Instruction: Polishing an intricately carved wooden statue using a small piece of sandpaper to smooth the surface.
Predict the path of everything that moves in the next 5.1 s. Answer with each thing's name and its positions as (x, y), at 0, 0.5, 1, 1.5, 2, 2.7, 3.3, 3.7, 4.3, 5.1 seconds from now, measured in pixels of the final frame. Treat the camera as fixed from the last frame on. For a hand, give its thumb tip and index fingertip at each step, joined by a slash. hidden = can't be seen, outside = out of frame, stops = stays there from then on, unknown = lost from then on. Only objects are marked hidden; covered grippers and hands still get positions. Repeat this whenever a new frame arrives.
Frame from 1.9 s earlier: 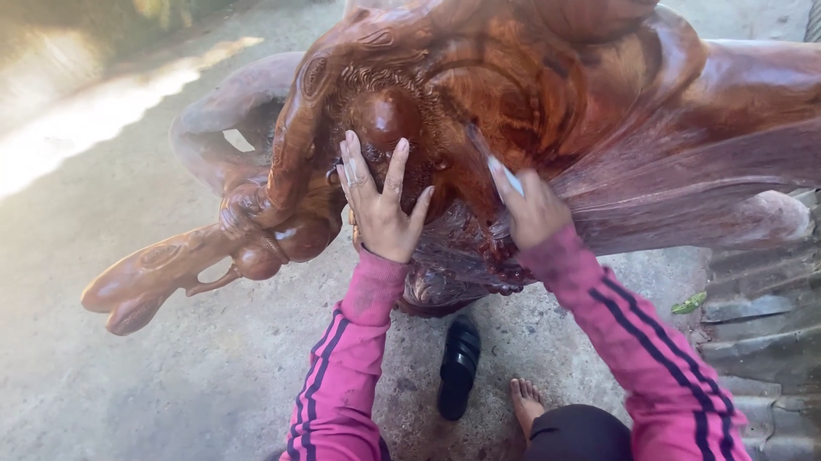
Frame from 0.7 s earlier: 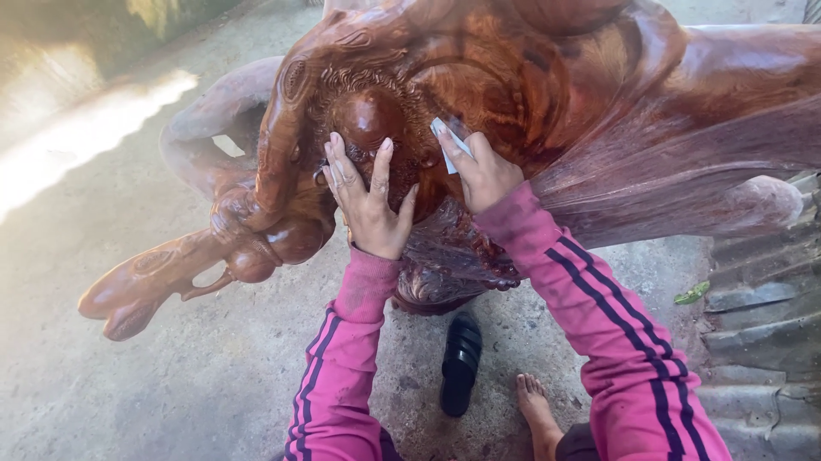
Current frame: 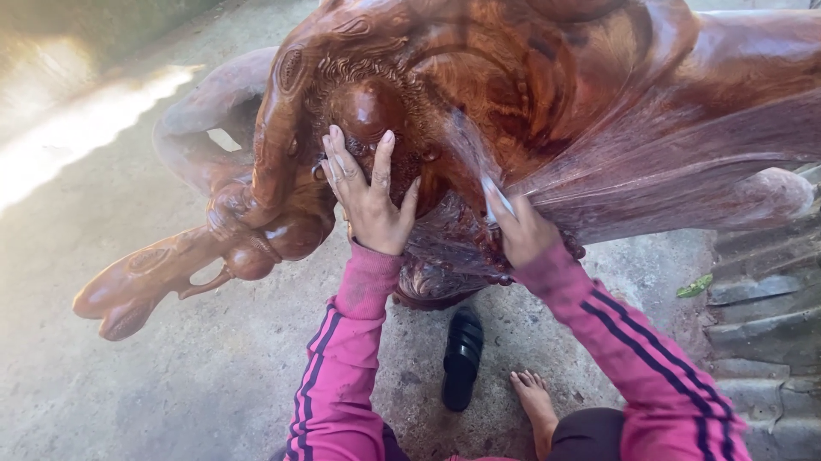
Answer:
small folded light-blue sandpaper: (496, 199) (488, 194) (487, 199) (502, 208) (501, 208) (486, 140) (445, 97) (451, 104) (442, 92) (513, 108)
right hand: (499, 216)/(479, 185) (487, 209)/(467, 181) (485, 211)/(468, 183) (501, 218)/(486, 190) (502, 217)/(486, 186) (490, 159)/(468, 123) (468, 121)/(436, 79) (472, 138)/(440, 92) (458, 116)/(429, 74) (522, 127)/(503, 78)

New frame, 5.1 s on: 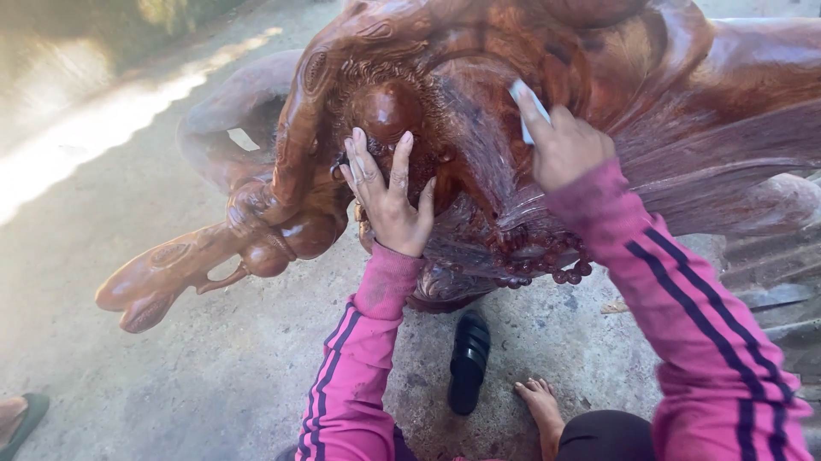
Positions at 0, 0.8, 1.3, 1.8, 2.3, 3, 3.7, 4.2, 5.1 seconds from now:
small folded light-blue sandpaper: (530, 110) (442, 74) (478, 87) (514, 99) (513, 94) (525, 183) (522, 99) (501, 102) (511, 160)
right hand: (539, 128)/(521, 80) (457, 89)/(446, 62) (476, 72)/(470, 55) (525, 111)/(522, 71) (520, 115)/(512, 78) (538, 198)/(519, 162) (530, 116)/(519, 73) (508, 110)/(499, 73) (521, 173)/(497, 136)

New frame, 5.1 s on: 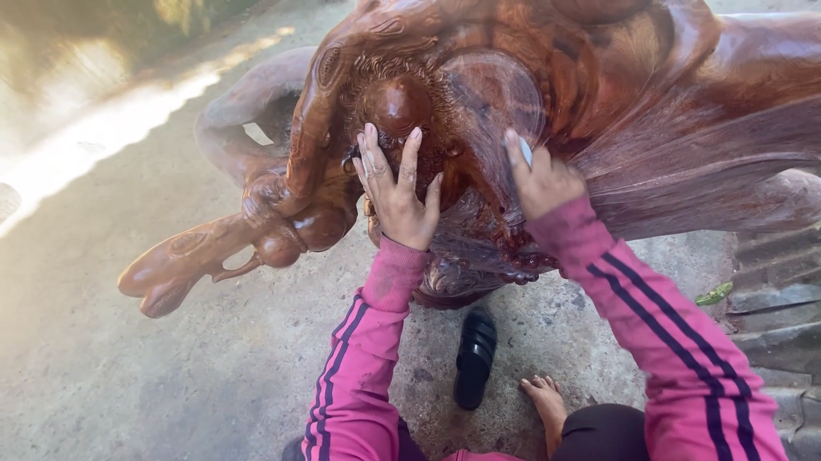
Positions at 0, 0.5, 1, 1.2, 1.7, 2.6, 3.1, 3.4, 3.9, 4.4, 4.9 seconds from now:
small folded light-blue sandpaper: (523, 151) (526, 162) (530, 175) (493, 105) (501, 121) (524, 83) (547, 117) (529, 145) (526, 162) (520, 193) (520, 184)
right hand: (534, 164)/(511, 127) (537, 176)/(512, 139) (541, 189)/(518, 153) (500, 126)/(480, 81) (506, 137)/(481, 102) (529, 108)/(510, 58) (546, 148)/(539, 95) (532, 169)/(518, 124) (527, 186)/(516, 142) (521, 219)/(511, 179) (520, 202)/(506, 165)

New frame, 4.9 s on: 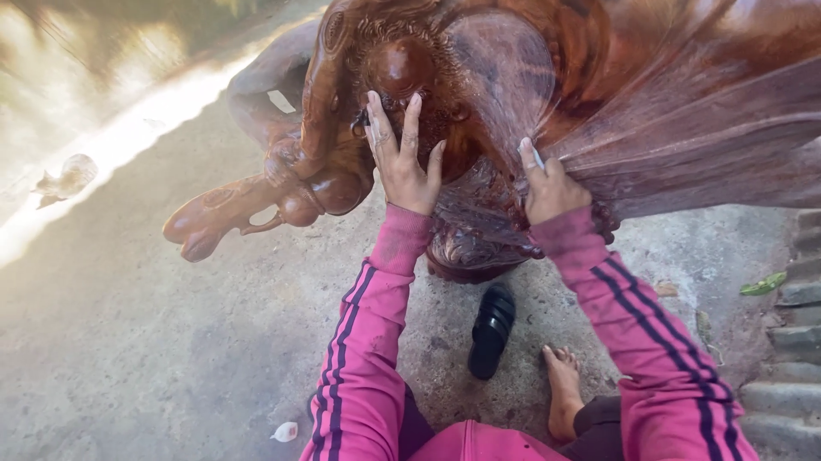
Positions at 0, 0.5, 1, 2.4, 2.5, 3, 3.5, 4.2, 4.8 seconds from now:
small folded light-blue sandpaper: (536, 158) (526, 138) (535, 56) (533, 82) (518, 68) (548, 98) (544, 105) (503, 175) (534, 118)
left hand: (446, 139)/(419, 99) (450, 139)/(422, 98) (437, 135)/(411, 91) (439, 144)/(419, 97) (439, 144)/(419, 96) (439, 139)/(414, 95) (435, 138)/(411, 94) (510, 179)/(507, 165) (546, 46)/(570, 33)
right hand: (535, 177)/(522, 138) (526, 164)/(510, 120) (540, 76)/(525, 24) (542, 97)/(523, 57) (518, 83)/(510, 35) (546, 122)/(533, 73) (536, 134)/(536, 79) (503, 208)/(504, 171) (519, 192)/(521, 155)

